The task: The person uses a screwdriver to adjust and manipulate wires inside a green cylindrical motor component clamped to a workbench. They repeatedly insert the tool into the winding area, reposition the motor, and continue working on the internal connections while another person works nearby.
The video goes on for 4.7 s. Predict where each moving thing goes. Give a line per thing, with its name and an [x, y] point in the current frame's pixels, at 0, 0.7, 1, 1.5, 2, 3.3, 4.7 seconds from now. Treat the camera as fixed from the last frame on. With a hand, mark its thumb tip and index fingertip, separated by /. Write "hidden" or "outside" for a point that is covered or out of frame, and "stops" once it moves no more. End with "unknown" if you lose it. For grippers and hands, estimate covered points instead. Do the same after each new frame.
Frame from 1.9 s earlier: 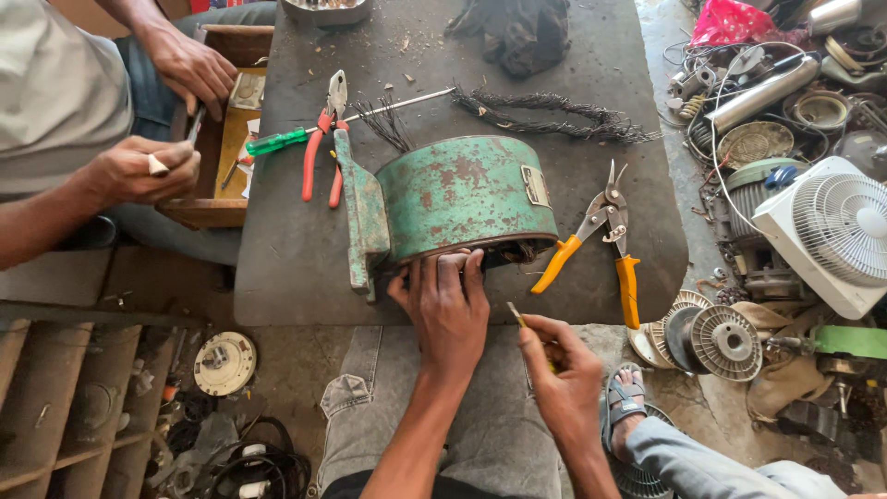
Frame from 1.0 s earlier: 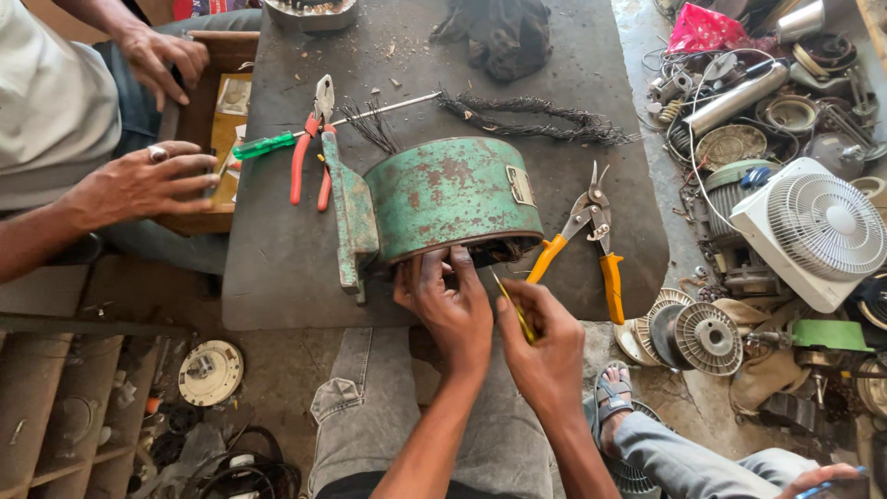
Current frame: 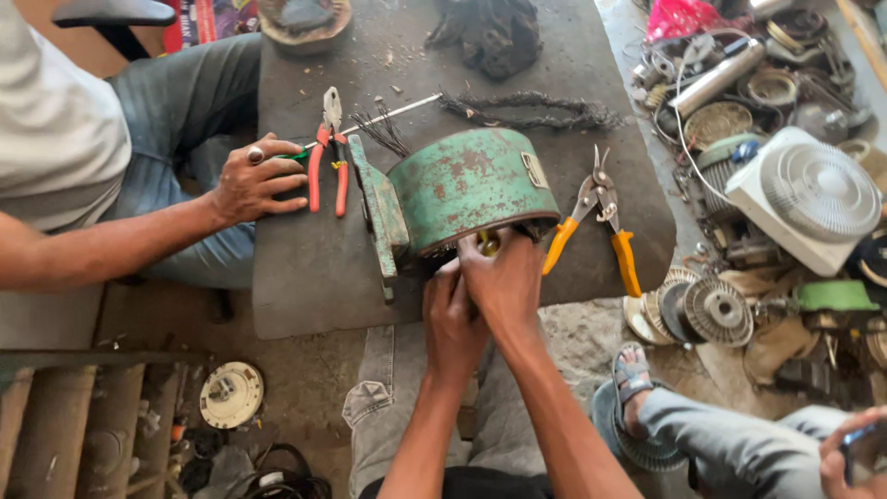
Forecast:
small yellow-handled screwdriver: [486, 244] [491, 238] [484, 252] [523, 280] [512, 262] [503, 260] [481, 251]
left hand: [492, 292]/[474, 257] [484, 290]/[474, 265] [480, 292]/[469, 265] [487, 260]/[478, 254] [486, 267]/[485, 258] [472, 283]/[477, 256] [470, 295]/[460, 255]
right hand: [468, 228]/[483, 231] [469, 235]/[469, 228] [471, 250]/[469, 243] [511, 272]/[506, 263] [493, 247]/[493, 249] [487, 246]/[480, 238] [459, 257]/[458, 256]

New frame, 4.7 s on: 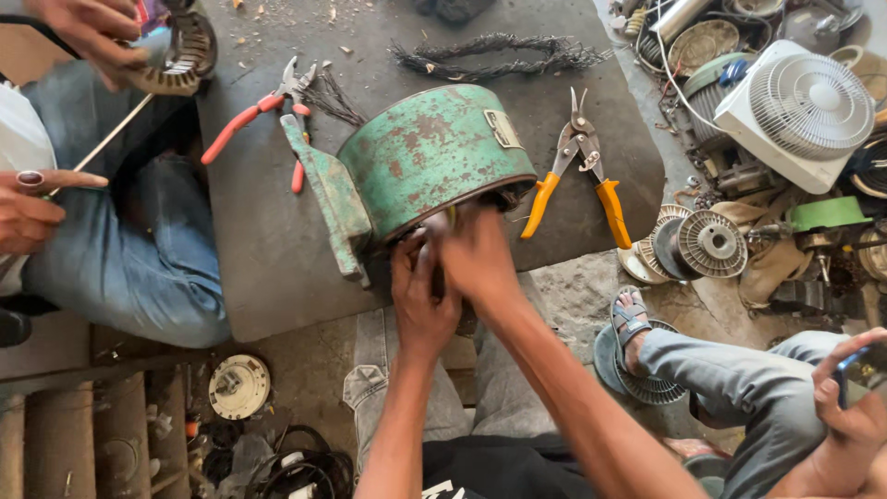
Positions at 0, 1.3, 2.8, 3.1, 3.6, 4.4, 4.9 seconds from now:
small yellow-handled screwdriver: [455, 222] [456, 232] [499, 237] [505, 227] [497, 264] [518, 259] [511, 241]
left hand: [449, 268]/[434, 228] [424, 315]/[427, 300] [470, 281]/[461, 250] [464, 287]/[459, 261] [450, 297]/[449, 273] [479, 248]/[460, 228] [475, 252]/[470, 237]
right hand: [432, 230]/[431, 229] [428, 228]/[418, 222] [476, 226]/[475, 221] [483, 226]/[479, 227] [481, 221]/[475, 243] [512, 262]/[503, 242] [495, 229]/[496, 219]

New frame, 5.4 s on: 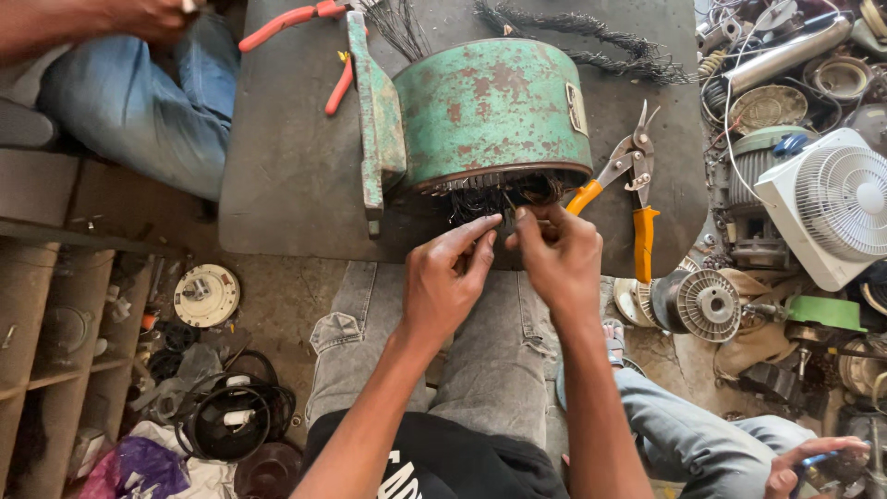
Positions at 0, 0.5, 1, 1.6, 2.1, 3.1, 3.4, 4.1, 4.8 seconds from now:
small yellow-handled screwdriver: [529, 225] [520, 225] [519, 241] [525, 245] [537, 242] [535, 237] [523, 230] [539, 288] [539, 264]
left hand: [491, 238]/[493, 215] [496, 231]/[490, 206] [492, 228]/[487, 209] [493, 223]/[488, 217] [485, 207]/[478, 201] [489, 206]/[483, 206] [482, 195]/[479, 204] [511, 192]/[499, 194] [473, 203]/[472, 175]
right hand: [521, 212]/[520, 214] [520, 212]/[513, 221] [503, 229]/[494, 233] [513, 228]/[522, 225] [519, 227]/[529, 221] [519, 221]/[529, 217] [511, 215]/[517, 212] [525, 269]/[529, 264] [525, 251]/[531, 243]

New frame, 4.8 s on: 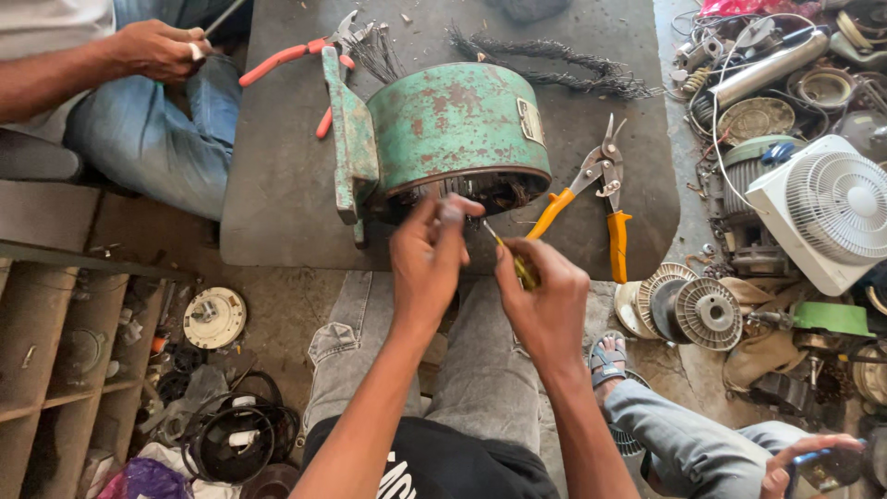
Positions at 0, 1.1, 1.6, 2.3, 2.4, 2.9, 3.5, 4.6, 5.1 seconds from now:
small yellow-handled screwdriver: [517, 262] [509, 251] [516, 252] [509, 240] [510, 240] [493, 232] [504, 236] [517, 258] [468, 202]
left hand: [453, 208]/[454, 184] [457, 209]/[453, 210] [468, 218]/[465, 216] [467, 216]/[462, 218] [468, 216]/[463, 218] [467, 215]/[464, 213] [474, 224]/[466, 221] [455, 178]/[451, 173] [449, 180]/[448, 187]
right hand: [503, 250]/[509, 243] [495, 238]/[503, 231] [500, 239]/[507, 234] [495, 224]/[502, 221] [495, 224]/[502, 220] [483, 224]/[488, 223] [490, 222]/[496, 216] [500, 241]/[505, 236] [470, 212]/[481, 181]

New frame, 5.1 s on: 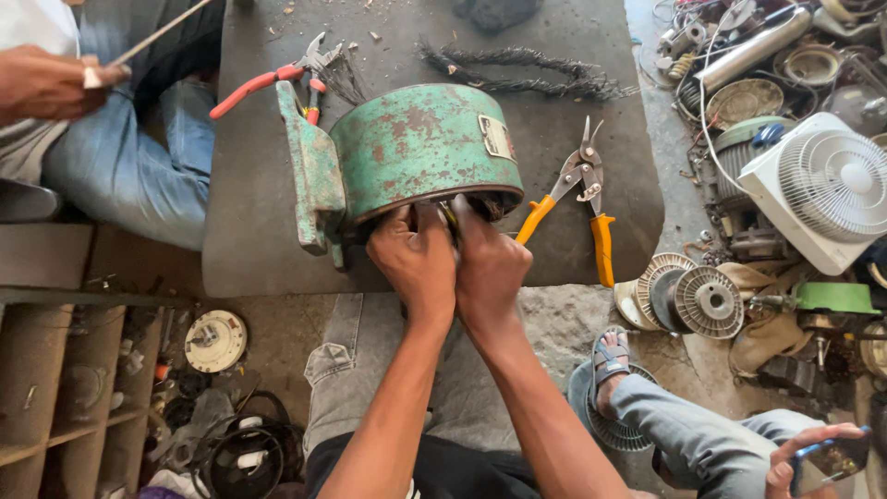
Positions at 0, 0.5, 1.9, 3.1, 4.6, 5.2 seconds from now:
small yellow-handled screwdriver: [449, 219] [514, 290] [459, 279] [487, 257] [508, 266] [500, 265]
left hand: [425, 199]/[427, 205] [429, 195]/[426, 186] [402, 284]/[405, 262] [457, 230]/[451, 215] [466, 253]/[453, 242] [462, 249]/[453, 240]
right hand: [451, 228]/[459, 197] [488, 275]/[504, 262] [454, 276]/[454, 234] [472, 246]/[478, 233] [492, 255]/[496, 241] [484, 253]/[488, 241]

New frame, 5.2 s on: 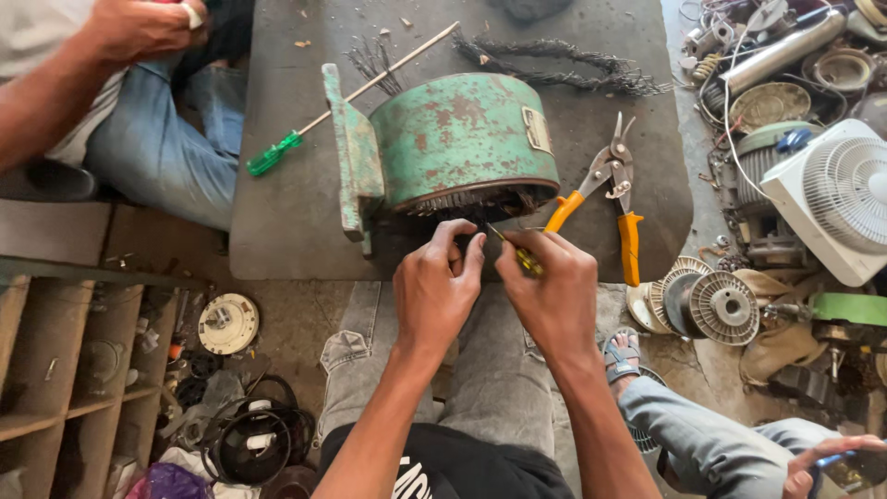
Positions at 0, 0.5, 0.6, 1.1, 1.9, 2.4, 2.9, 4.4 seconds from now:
small yellow-handled screwdriver: [520, 255] [513, 253] [511, 252] [509, 255] [552, 288] [544, 291] [529, 273] [503, 219]
left hand: [481, 238]/[472, 229] [478, 238]/[470, 228] [478, 238]/[469, 227] [474, 233]/[468, 222] [488, 201]/[483, 211] [461, 192]/[469, 207] [487, 200]/[480, 223] [409, 342]/[408, 331]
right hand: [505, 243]/[508, 231] [499, 244]/[503, 233] [499, 243]/[502, 232] [492, 236]/[494, 223] [538, 268]/[546, 253] [529, 277]/[535, 260] [514, 261]/[522, 246] [472, 208]/[467, 210]

